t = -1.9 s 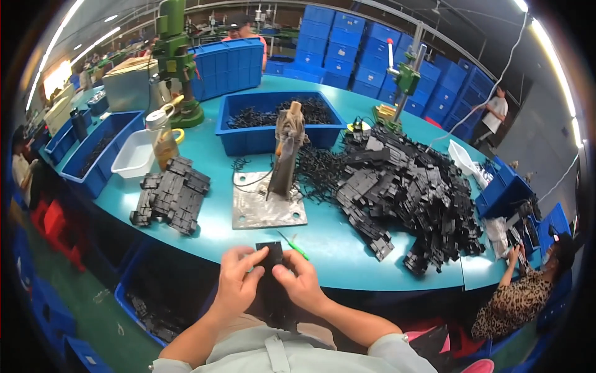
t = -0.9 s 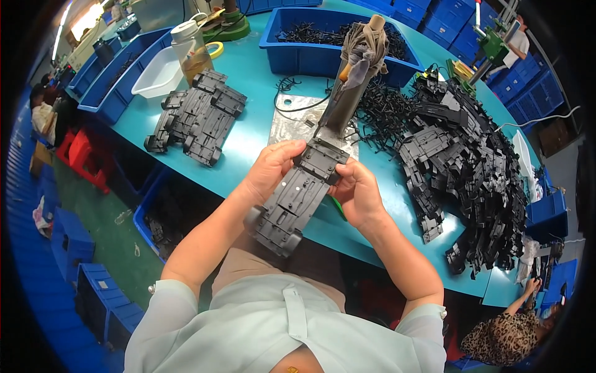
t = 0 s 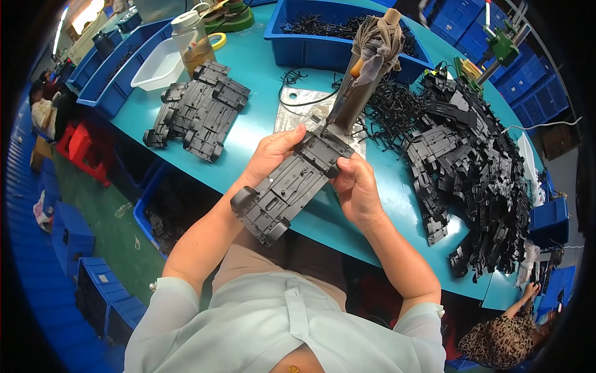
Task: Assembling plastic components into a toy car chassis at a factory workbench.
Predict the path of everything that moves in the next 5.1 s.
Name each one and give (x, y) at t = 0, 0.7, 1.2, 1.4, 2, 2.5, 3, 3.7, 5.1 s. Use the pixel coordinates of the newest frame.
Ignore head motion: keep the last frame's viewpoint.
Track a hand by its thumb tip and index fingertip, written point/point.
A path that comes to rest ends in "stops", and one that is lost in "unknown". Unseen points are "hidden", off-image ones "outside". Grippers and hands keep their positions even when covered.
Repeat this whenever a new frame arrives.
black toy car chassis: (290, 186) (291, 186) (304, 192) (305, 191) (307, 191) (304, 191) (297, 186) stops
left hand: (300, 126)/(317, 139) (300, 126)/(320, 142) (301, 128)/(315, 138) (302, 129)/(316, 139) (304, 127)/(316, 138) (296, 133)/(308, 141) (285, 132)/(295, 137) stops
right hand: (340, 159)/(333, 157) (344, 151)/(330, 151) (351, 149)/(330, 142) (352, 150)/(329, 141) (354, 147)/(330, 142) (346, 149)/(326, 144) (336, 146)/(325, 142) stops

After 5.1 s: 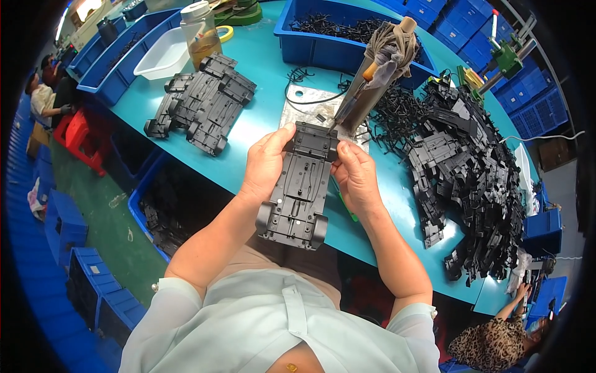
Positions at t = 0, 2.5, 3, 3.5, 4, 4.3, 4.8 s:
black toy car chassis: (303, 185) (252, 124) (243, 108) (237, 174) (231, 254) (211, 257) (198, 254)
stack of black toy car chassis: (204, 104) (212, 99) (213, 102) (208, 161) (204, 242) (192, 253) (186, 253)
left hand: (290, 126)/(300, 134) (195, 78)/(183, 86) (216, 85)/(219, 94) (198, 190)/(208, 164) (211, 271)/(215, 237) (203, 274)/(203, 250) (180, 257)/(194, 242)
right hand: (343, 142)/(328, 143) (261, 106)/(262, 119) (237, 90)/(242, 94) (228, 187)/(241, 148) (228, 266)/(228, 232) (210, 260)/(213, 236) (201, 275)/(201, 243)

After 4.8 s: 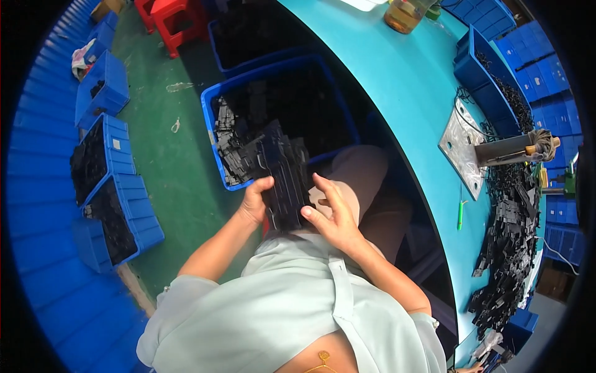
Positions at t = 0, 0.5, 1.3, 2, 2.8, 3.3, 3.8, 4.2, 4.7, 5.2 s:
left hand: (271, 178)/(290, 170) (280, 96)/(279, 100) (310, 97)/(293, 85) (304, 111)/(299, 99) (296, 103)/(293, 93) (316, 118)/(315, 100) (323, 129)/(323, 110) (344, 169)/(342, 164) (326, 214)/(334, 193) (350, 221)/(365, 213)
right hand: (306, 212)/(317, 178) (371, 223)/(368, 217) (371, 222)/(371, 228) (369, 229)/(373, 235) (367, 229)/(367, 234) (362, 236)/(362, 234) (361, 237)/(361, 234) (358, 235)/(360, 228) (376, 253)/(378, 239) (476, 246)/(490, 243)

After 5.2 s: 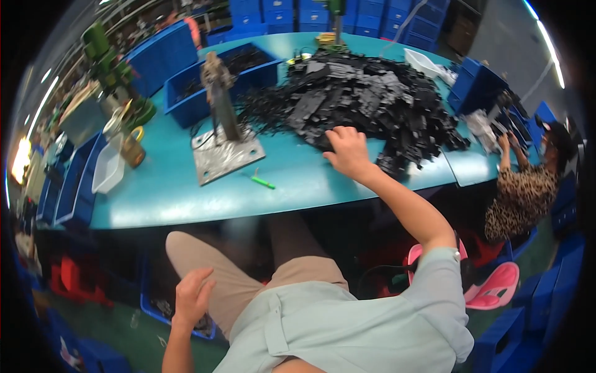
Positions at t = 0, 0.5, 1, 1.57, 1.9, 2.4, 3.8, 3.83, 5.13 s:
black toy car chassis: hidden hidden (343, 105) (285, 204) (247, 219) (243, 216) (241, 213) (240, 214) (241, 209)
bunch of small black plastic clips: hidden hidden hidden hidden hidden (277, 125) (280, 165) (282, 166) (269, 164)
small black plastic clip: hidden hidden hidden hidden hidden hidden (295, 154) (297, 156) (276, 189)
left hand: (213, 284)/(210, 272) (254, 278)/(255, 265) (262, 271)/(262, 259) (270, 223)/(277, 216) (241, 241)/(243, 234) (236, 235)/(239, 227) (234, 233)/(237, 225) (234, 233)/(237, 225) (236, 227)/(239, 224)
right hand: (327, 155)/(329, 135) (330, 122)/(330, 110) (367, 87)/(362, 87) (296, 152)/(291, 163) (291, 131)/(291, 121) (286, 122)/(286, 127) (304, 145)/(302, 151) (304, 148)/(302, 154) (289, 187)/(277, 179)

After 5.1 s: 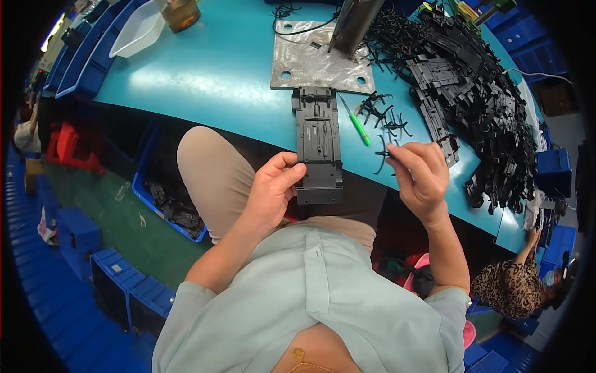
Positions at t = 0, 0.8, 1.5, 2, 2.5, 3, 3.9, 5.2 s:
black toy car chassis: (318, 145) (318, 149) (291, 149) (290, 153) (312, 158) (321, 152) (326, 152) (349, 100)
small black plastic clip: (383, 155) (310, 180) (298, 189) (294, 196) (300, 196) (298, 190) (298, 185) hidden
left hand: (300, 164)/(305, 161) (303, 175)/(306, 172) (280, 180)/(279, 176) (280, 189)/(275, 187) (290, 189)/(290, 184) (288, 190)/(288, 190) (292, 180)/(285, 175) (291, 78)/(319, 96)
right hand: (396, 160)/(395, 149) (335, 191)/(323, 181) (313, 188)/(316, 184) (308, 187)/(317, 179) (308, 186)/(305, 178) (307, 185)/(307, 175) (319, 178)/(307, 179) (341, 117)/(334, 107)

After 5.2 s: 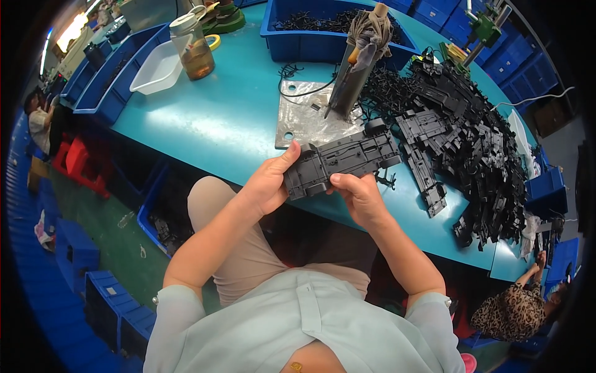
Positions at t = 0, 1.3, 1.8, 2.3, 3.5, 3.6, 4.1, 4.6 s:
black toy car chassis: (342, 159) (344, 132) stops
left hand: (292, 139)/(316, 155) (306, 103)/(318, 118) stops
right hand: (335, 175)/(330, 165) (332, 145)/(329, 138) stops

